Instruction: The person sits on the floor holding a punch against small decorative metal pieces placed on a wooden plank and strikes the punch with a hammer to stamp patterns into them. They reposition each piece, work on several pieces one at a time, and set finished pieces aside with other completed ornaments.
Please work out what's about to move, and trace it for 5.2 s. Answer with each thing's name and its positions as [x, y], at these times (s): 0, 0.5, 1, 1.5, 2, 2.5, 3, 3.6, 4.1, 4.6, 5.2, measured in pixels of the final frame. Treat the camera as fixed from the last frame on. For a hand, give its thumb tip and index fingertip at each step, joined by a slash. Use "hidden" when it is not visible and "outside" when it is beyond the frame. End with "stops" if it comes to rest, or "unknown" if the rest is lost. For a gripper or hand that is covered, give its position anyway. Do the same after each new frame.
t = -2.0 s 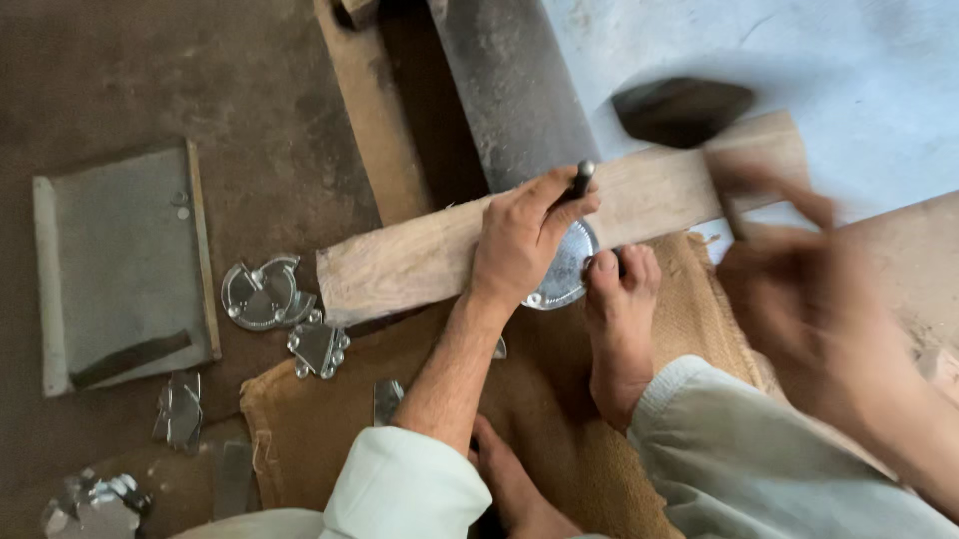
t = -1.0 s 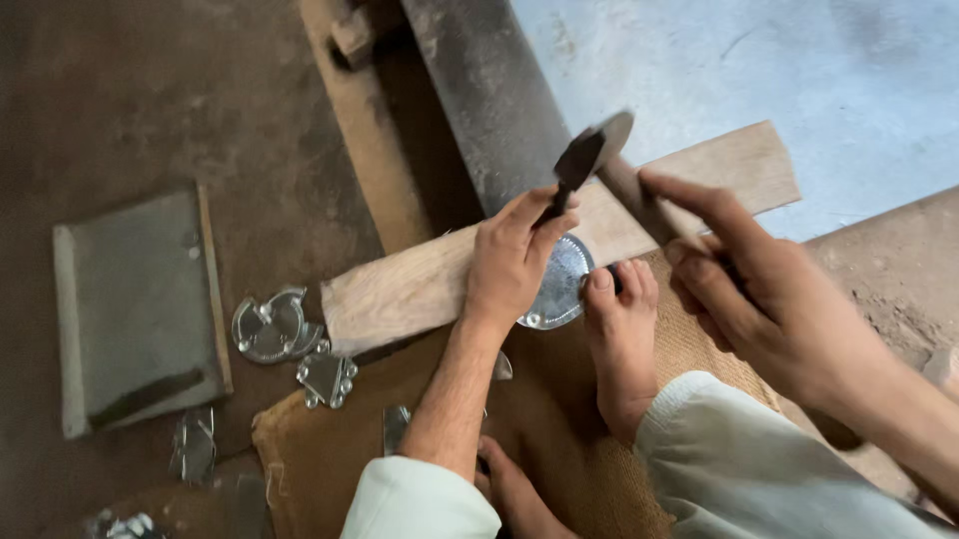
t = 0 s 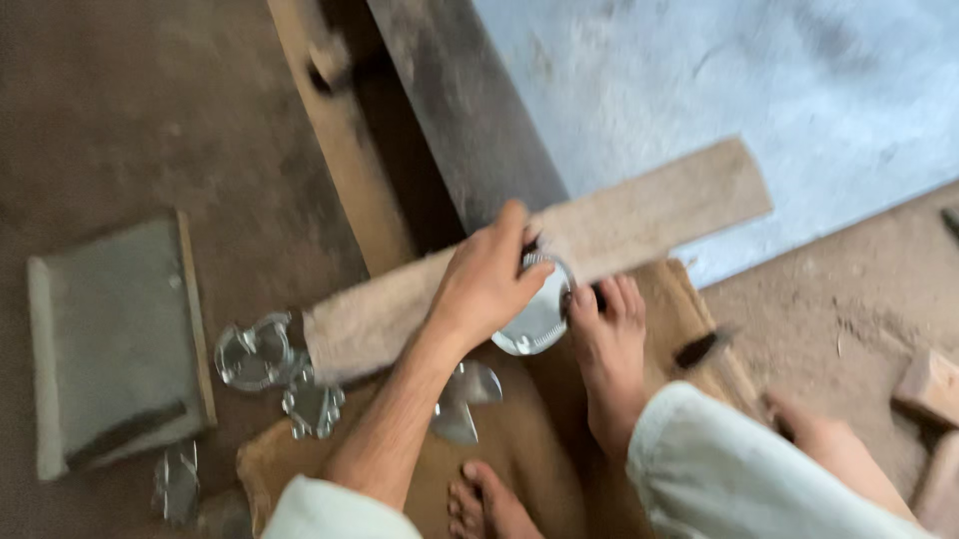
wooden-handled hammer: [728, 374] [705, 380] [705, 380] [705, 380] [705, 380] [779, 339] [615, 300] [649, 257] [606, 186] [601, 192] [660, 198]
dark steel punch: [530, 243] [473, 264] [412, 287] [407, 234] [492, 219] [466, 194] [505, 198] [529, 188] [532, 196] [534, 197] [516, 199]
light wooden plank: [548, 247] [548, 247] [545, 257] [540, 266] stops
notched shiny metal disc: [530, 305] [555, 259] [532, 241] [534, 255] [542, 247] [542, 246] [550, 248] [558, 251] stops
left hand: [549, 263]/[517, 238] [530, 250]/[500, 231] [375, 194]/[369, 201] [378, 224]/[373, 219] [521, 222]/[507, 212] [456, 197]/[440, 181] [515, 202]/[509, 186] [543, 201]/[537, 179] [542, 209]/[536, 181] [544, 208]/[536, 185] [526, 195]/[520, 179]
right hand: [731, 414]/[735, 370] [572, 257]/[571, 235] [539, 243]/[542, 205] [586, 258]/[597, 217] [592, 324]/[596, 307] [740, 375]/[756, 341] [689, 366]/[674, 313] [711, 331]/[691, 269] [680, 266]/[654, 207] [679, 263]/[640, 206] [734, 283]/[716, 218]

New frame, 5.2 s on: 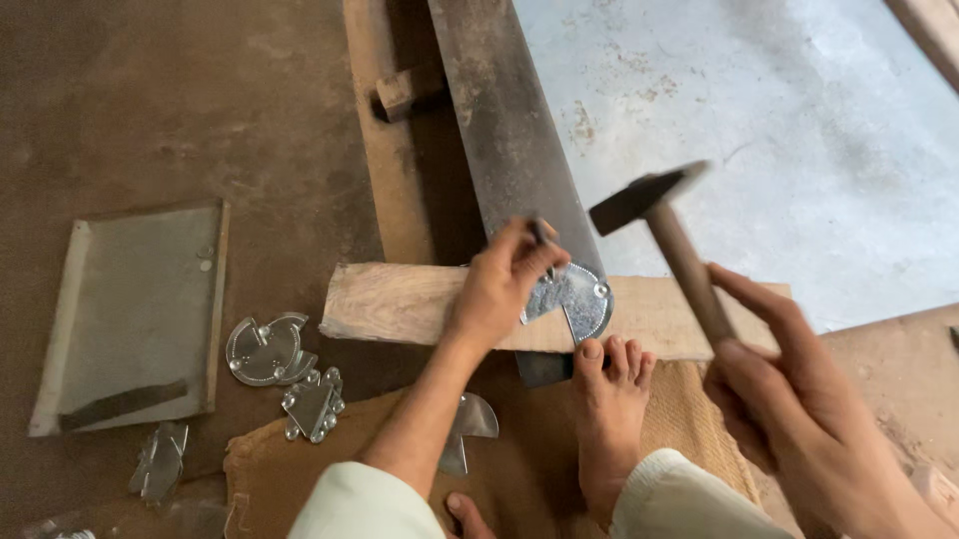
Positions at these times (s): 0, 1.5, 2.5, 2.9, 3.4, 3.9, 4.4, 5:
wooden-handled hammer: [682, 262] [646, 341] [780, 178] [908, 197] [774, 281] [948, 241] [767, 265] [770, 264]
dark steel punch: [541, 244] [560, 230] [563, 241] [565, 243] [570, 233] [600, 260] stops
notched shiny metal disc: [569, 302] [559, 301] [560, 299] [560, 301] [559, 303] [565, 321] [564, 329] [564, 330]
left hand: [552, 242]/[548, 227] [573, 249]/[569, 235] [575, 259]/[571, 239] [578, 265]/[575, 245] [578, 248]/[577, 237] [612, 279]/[611, 258] stops
right hand: [740, 358]/[729, 294] [688, 415]/[674, 355] [769, 328]/[769, 232] [802, 331]/[778, 291] [830, 397]/[827, 305] [830, 410]/[836, 321] [812, 376]/[829, 291] [809, 366]/[835, 298]

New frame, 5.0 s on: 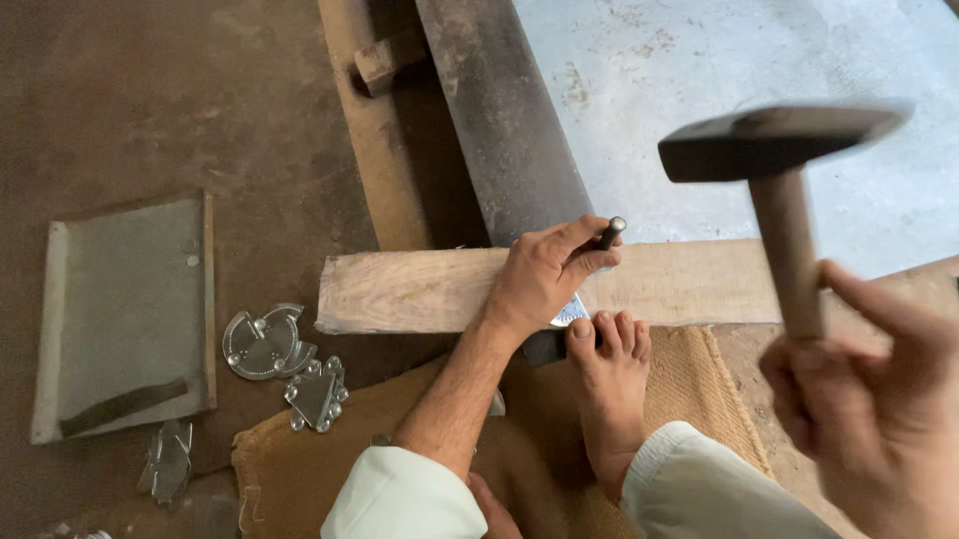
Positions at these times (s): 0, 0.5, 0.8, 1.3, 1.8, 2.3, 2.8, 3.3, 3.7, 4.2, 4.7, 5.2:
wooden-handled hammer: [785, 232] [735, 230] [730, 226] [690, 245] [782, 223] [747, 430] hidden hidden hidden hidden [767, 422] [879, 348]
dark steel punch: [608, 237] [599, 243] [602, 239] [596, 238] [595, 241] [544, 236] [170, 435] [249, 362] [450, 383] [467, 335] [499, 223] [601, 254]
notched shiny metal disc: [568, 307] [565, 309] [566, 305] [563, 305] [562, 305] [566, 275] [250, 397] [286, 332] [273, 336] stops
notched shiny metal disc: [494, 406] [494, 406] [494, 406] [494, 406] [494, 406] [494, 406] [494, 406] [494, 406] [479, 402] [519, 379] [556, 307] [577, 313]
left hand: [617, 257]/[612, 227] [610, 261]/[606, 230] [614, 257]/[606, 227] [606, 261]/[600, 231] [600, 265]/[595, 237] [560, 231]/[554, 214] [211, 396]/[215, 396] [268, 341]/[259, 337] [485, 413]/[459, 385] [494, 341]/[490, 330] [525, 213]/[526, 217] [606, 271]/[613, 250]
right hand: [824, 335]/[852, 263] [824, 348]/[809, 270] [805, 346]/[792, 267] [744, 353]/[732, 278] [806, 346]/[821, 266] [598, 377]/[596, 350] [593, 328]/[593, 321] [488, 440]/[479, 447] [477, 453]/[461, 464] [457, 452]/[437, 467] [471, 453]/[461, 459] [880, 437]/[882, 411]

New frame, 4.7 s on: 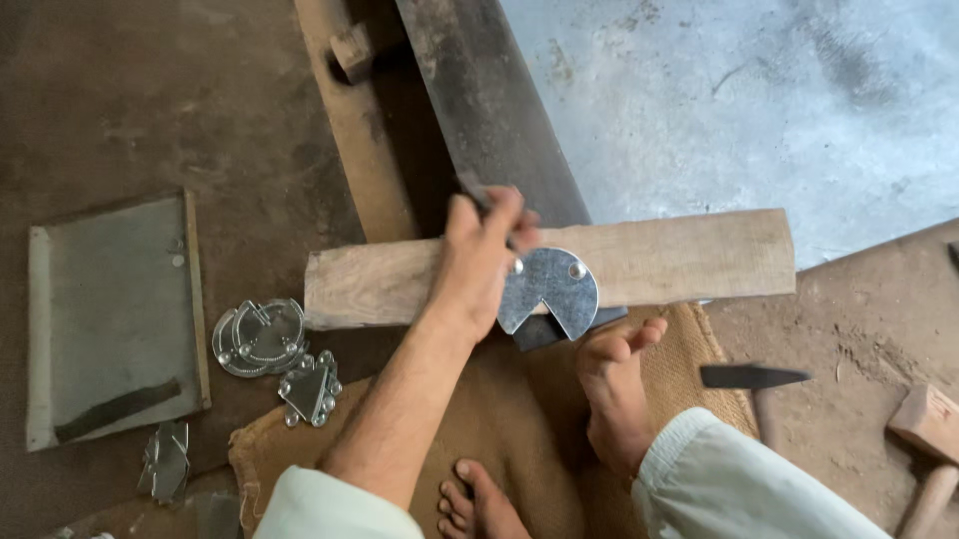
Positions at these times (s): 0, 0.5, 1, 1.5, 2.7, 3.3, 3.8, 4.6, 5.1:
wooden-handled hammer: [761, 397] [870, 319] [728, 243] [752, 276] [705, 400] [701, 397] [750, 369] [763, 235] [691, 250]
dark steel punch: [485, 210] [589, 237] [546, 219] [525, 249] [532, 226] [487, 187] [598, 241] [601, 247] [607, 246]
notched shiny metal disc: [547, 292] [567, 297] [567, 283] [561, 284] [520, 271] [544, 289] [552, 305] stops
left hand: [511, 198]/[513, 202] [594, 254]/[601, 232] [557, 215]/[560, 208] [536, 264]/[541, 242] [545, 240]/[549, 225] [507, 182]/[511, 176] [606, 263]/[609, 235] [604, 264]/[611, 239] [612, 268]/[611, 239]
right hand: [469, 439]/[460, 446] [870, 408]/[872, 382] [772, 346]/[780, 276] [794, 374]/[790, 301] [747, 240]/[731, 248] [734, 374]/[733, 375] [756, 412]/[771, 391] [802, 320]/[789, 223] [740, 320]/[714, 255]

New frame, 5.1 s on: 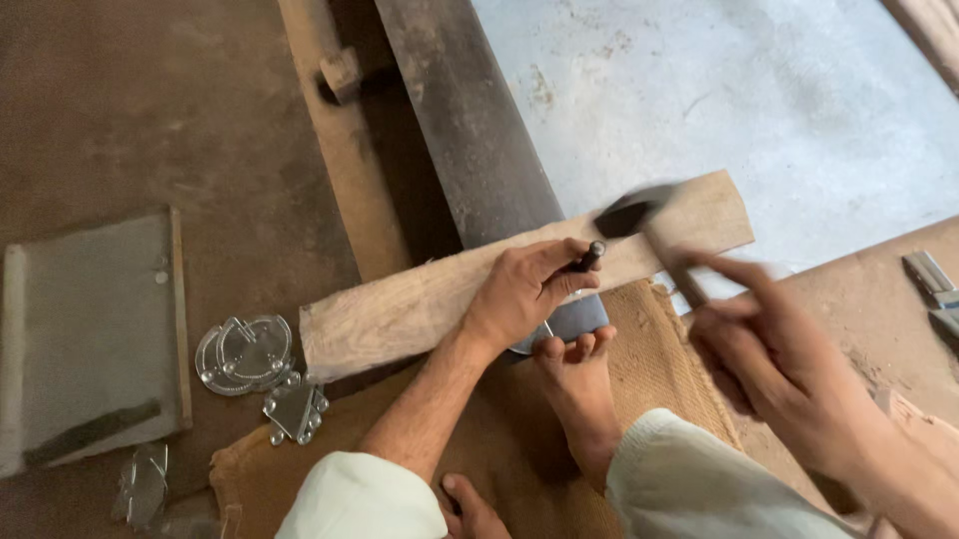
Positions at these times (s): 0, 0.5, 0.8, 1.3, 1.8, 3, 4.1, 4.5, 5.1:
wooden-handled hammer: [667, 262] [752, 251] [743, 256] [748, 242] [678, 259] [687, 260] [633, 239] [669, 221] [657, 248]
dark steel punch: [589, 259] [587, 249] [588, 249] [581, 243] [579, 243] [552, 229] [559, 230] [559, 229] [543, 219]
left hand: [594, 281]/[593, 253] [595, 271]/[591, 246] [592, 268]/[592, 241] [590, 262]/[587, 235] [587, 261]/[584, 231] [565, 246]/[562, 224] [572, 245]/[567, 223] [565, 243]/[567, 218] [557, 237]/[553, 219]
right hand: [715, 328]/[689, 267] [783, 307]/[814, 239] [774, 313]/[803, 244] [788, 322]/[792, 243] [717, 324]/[693, 257] [733, 330]/[712, 252] [671, 307]/[643, 237] [723, 305]/[699, 229] [682, 314]/[670, 251]

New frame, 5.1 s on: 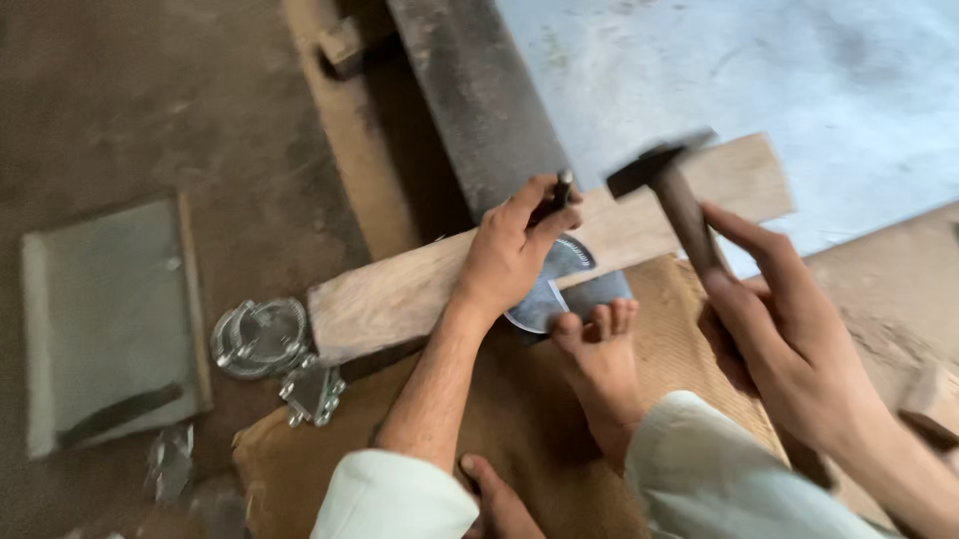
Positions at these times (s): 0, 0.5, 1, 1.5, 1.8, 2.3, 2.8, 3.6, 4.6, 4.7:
wooden-handled hammer: [686, 222] [646, 273] [628, 215] [804, 158] [708, 233] [703, 391] [703, 391] hidden [740, 307] [743, 290]
dark steel punch: [560, 193] [551, 196] [556, 203] [554, 201] [529, 201] [512, 260] [516, 227] [568, 224] [594, 251] [596, 253]
notched shiny metal disc: [545, 283] [547, 282] [550, 279] [548, 279] [542, 278] [562, 282] [548, 273] [554, 290] [566, 307] [565, 305]
left hand: [575, 213]/[571, 193] [567, 213]/[561, 195] [575, 215]/[572, 188] [568, 218]/[562, 191] [554, 212]/[548, 198] [533, 267]/[523, 233] [544, 251]/[514, 225] [583, 246]/[580, 227] [600, 275]/[599, 243] [600, 276]/[598, 244]
right hand: [711, 292]/[698, 224] [671, 321]/[650, 266] [684, 296]/[673, 244] [808, 262]/[812, 162] [739, 317]/[731, 270] [671, 318]/[675, 272] [583, 261]/[583, 258] [617, 295]/[628, 273] [746, 349]/[744, 293] [784, 354]/[762, 279]

